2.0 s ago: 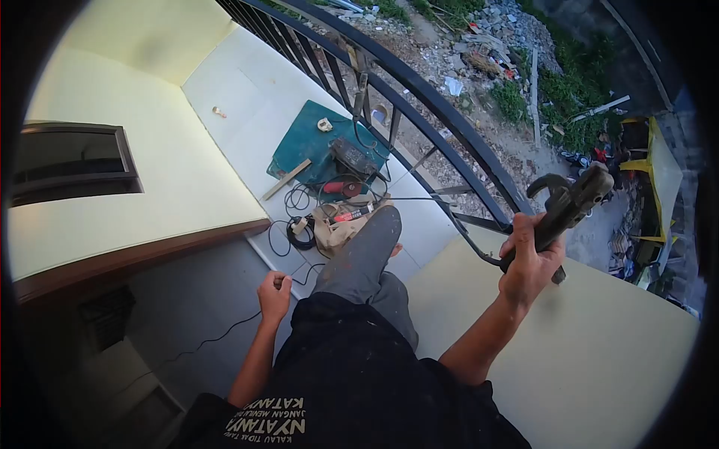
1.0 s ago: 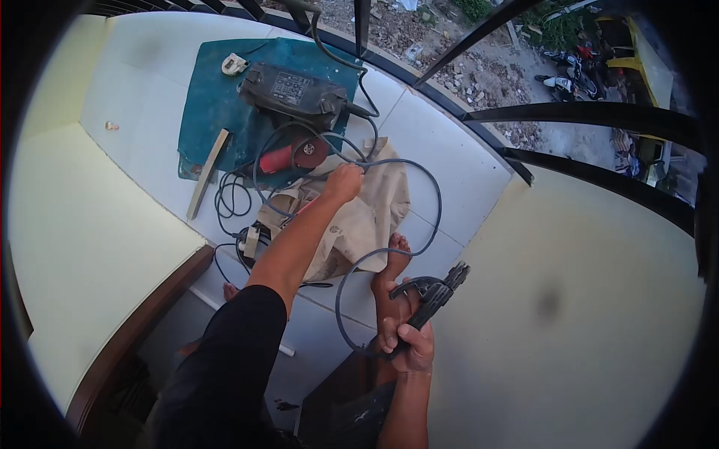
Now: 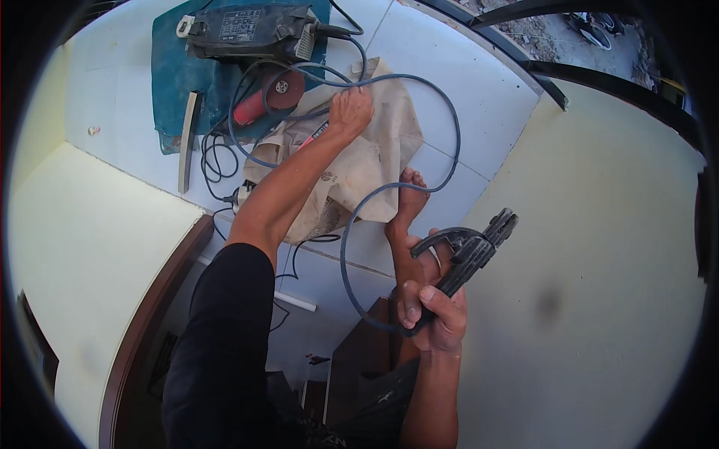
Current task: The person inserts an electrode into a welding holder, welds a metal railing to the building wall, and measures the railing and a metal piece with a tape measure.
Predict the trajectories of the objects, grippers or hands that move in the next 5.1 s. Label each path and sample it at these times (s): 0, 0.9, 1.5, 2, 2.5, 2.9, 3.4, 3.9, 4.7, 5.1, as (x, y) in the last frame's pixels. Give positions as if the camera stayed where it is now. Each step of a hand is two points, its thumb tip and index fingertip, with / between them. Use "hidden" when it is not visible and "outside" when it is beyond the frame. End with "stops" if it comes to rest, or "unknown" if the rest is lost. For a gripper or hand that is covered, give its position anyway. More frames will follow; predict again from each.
black welding electrode holder: (469, 264) (494, 268) (456, 288) hidden hidden hidden hidden hidden hidden hidden
dark welding cable: (410, 185) (461, 195) (434, 229) hidden hidden hidden hidden hidden hidden hidden
left hand: (366, 102)/(361, 97) (376, 96)/(373, 98) outside unknown
right hand: (427, 293)/(431, 236) (461, 298)/(454, 242) (426, 325)/(424, 260) unknown

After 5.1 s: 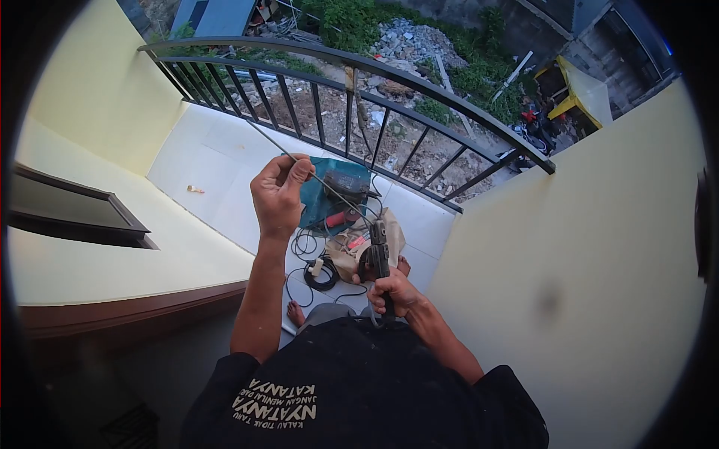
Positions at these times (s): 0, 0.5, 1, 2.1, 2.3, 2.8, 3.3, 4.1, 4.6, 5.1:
black welding electrode holder: (381, 264) (377, 269) (377, 267) (373, 267) (377, 261) (396, 243) (458, 202) (445, 206) (430, 203) (411, 204)
thin grey welding electrode: (308, 171) (310, 166) (308, 167) (296, 175) (315, 168) (320, 180) (397, 131) (407, 174) (319, 192) (377, 134)
left hand: (306, 162)/(307, 160) (306, 155)/(308, 153) (306, 153)/(308, 153) (283, 161)/(272, 151) (283, 194)/(279, 189) (316, 172)/(318, 174) (399, 124)/(396, 130) (427, 175)/(414, 169) (372, 166)/(334, 158) (370, 306)/(360, 302)
right hand: (378, 293)/(357, 271) (377, 300)/(353, 275) (377, 301)/(352, 277) (375, 293)/(352, 276) (371, 278)/(359, 270) (396, 260)/(390, 248) (464, 213)/(451, 209) (434, 219)/(431, 188) (421, 216)/(422, 189) (389, 212)/(407, 192)

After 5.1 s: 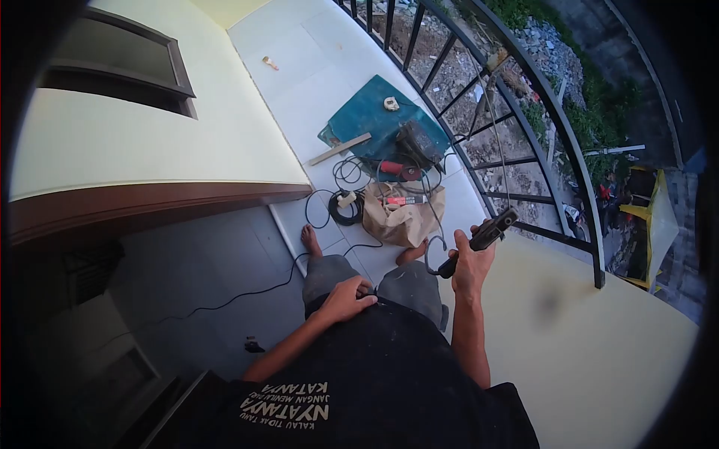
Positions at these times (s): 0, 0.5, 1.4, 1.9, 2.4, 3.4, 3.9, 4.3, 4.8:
black welding electrode holder: (481, 239) (430, 243) (423, 291) (408, 302) (429, 295) (426, 270) (416, 284) (417, 282) (412, 285)
thin grey welding electrode: (498, 146) (405, 190) (458, 151) (438, 163) (450, 167) (395, 163) (375, 184) (371, 188) (359, 187)
dark welding cable: (430, 241) (376, 245) hidden hidden hidden hidden hidden hidden hidden
left hand: (375, 299)/(367, 286) (355, 269)/(350, 261) (454, 197)/(446, 195) (430, 218)/(425, 206) (455, 207)/(447, 199) (416, 295)/(419, 280) (374, 183)/(380, 186) (364, 181)/(365, 190) (352, 180)/(352, 186)
right hand: (457, 233)/(483, 221) (402, 245)/(424, 232) (408, 312)/(393, 281) (392, 323)/(373, 291) (426, 302)/(401, 285) (409, 297)/(462, 270) (413, 306)/(462, 281) (413, 303)/(460, 277) (408, 308)/(455, 279)

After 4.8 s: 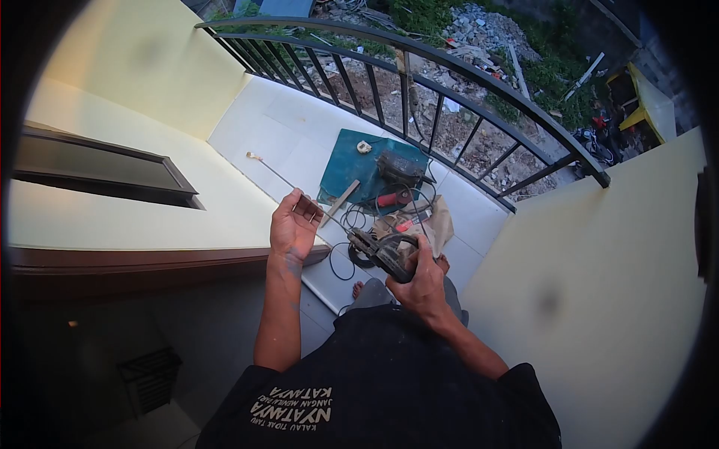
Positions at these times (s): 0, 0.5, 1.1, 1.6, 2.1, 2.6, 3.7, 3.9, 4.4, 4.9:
black welding electrode holder: (382, 255) (379, 260) (374, 264) (379, 267) (382, 271) (382, 274) (382, 258) (387, 253) (406, 254) (410, 245)
thin grey welding electrode: (303, 194) (301, 197) (296, 205) (294, 207) (271, 204) (274, 211) (286, 200) (293, 206) (286, 208) (396, 113)
left hand: (296, 191)/(299, 195) (293, 195)/(296, 198) (289, 203)/(293, 202) (284, 204)/(288, 202) (264, 207)/(265, 199) (265, 212)/(264, 201) (281, 201)/(283, 199) (288, 203)/(289, 201) (297, 211)/(295, 204) (404, 133)/(398, 130)
right hand: (390, 279)/(418, 235) (389, 280)/(418, 235) (389, 282)/(419, 230) (390, 278)/(418, 235) (391, 283)/(415, 240) (393, 283)/(416, 242) (399, 280)/(418, 227) (399, 280)/(417, 228) (406, 272)/(407, 233) (415, 258)/(375, 253)

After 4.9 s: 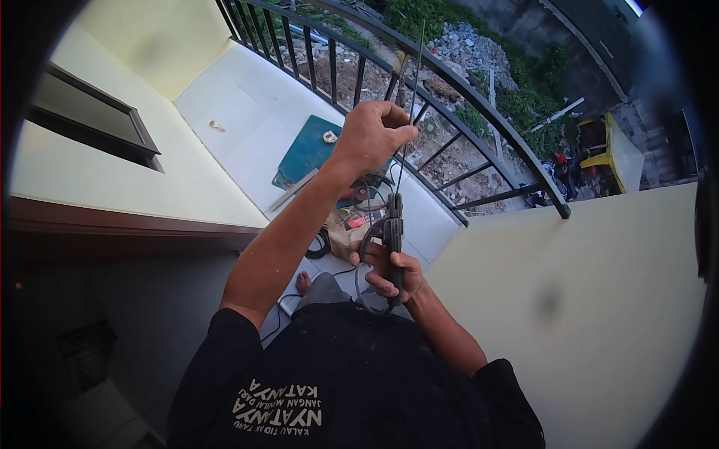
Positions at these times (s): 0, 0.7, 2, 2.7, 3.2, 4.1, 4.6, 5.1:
black welding electrode holder: (393, 241) (385, 254) (378, 261) (373, 256) (378, 241) (529, 160) (629, 148) (635, 131)
thin grey welding electrode: (411, 112) (399, 120) (372, 122) (328, 142) (316, 165) (484, 96) (596, 84) (597, 112)
dark welding cable: (359, 286) hidden hidden hidden hidden (498, 224) (559, 215) (596, 180)
left hand: (415, 133)/(406, 128) (407, 143)/(396, 137) (379, 148)/(374, 149) (342, 149)/(340, 156) (322, 162)/(324, 169) (361, 240)/(357, 241) (400, 193)/(394, 190) (502, 84)/(494, 80)
right hand: (399, 255)/(354, 245) (372, 285)/(349, 263) (375, 290)/(341, 265) (366, 271)/(360, 248) (384, 270)/(393, 249) (530, 190)/(534, 168) (632, 171)/(637, 154) (649, 143)/(647, 133)

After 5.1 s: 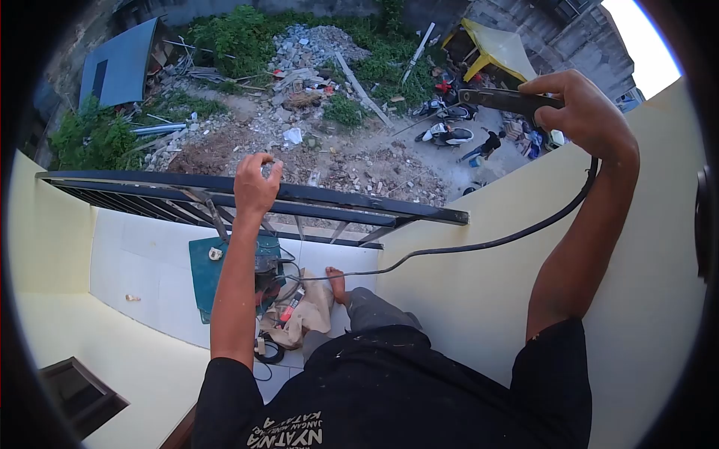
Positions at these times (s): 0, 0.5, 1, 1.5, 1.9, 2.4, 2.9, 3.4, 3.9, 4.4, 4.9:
black welding electrode holder: (511, 102) (538, 123) (554, 127) (515, 101) (503, 97) (504, 59) (517, 56) (539, 51) (578, 45) (535, 33) (488, 57)
thin grey welding electrode: (422, 118) (450, 134) (468, 178) (446, 160) (441, 156) (441, 96) hidden hidden hidden (476, 81) (425, 99)
dark welding cable: (461, 248) (469, 192) (478, 203) (464, 168) (457, 165) (471, 174) (430, 186) (394, 326) (441, 227) (469, 142) (432, 138)
left hand: (278, 166)/(268, 165) (288, 167)/(279, 175) (287, 168)/(280, 174) (284, 171)/(277, 178) (283, 172)/(277, 178) (286, 169)/(278, 174) (356, 193)/(343, 165) (275, 291)/(272, 288) (285, 260)/(285, 236) (289, 211)/(287, 178) (287, 199)/(298, 173)
right hand: (548, 113)/(537, 89) (577, 133)/(551, 108) (584, 106)/(567, 90) (544, 79)/(513, 69) (512, 78)/(518, 77) (522, 49)/(516, 42) outside unknown

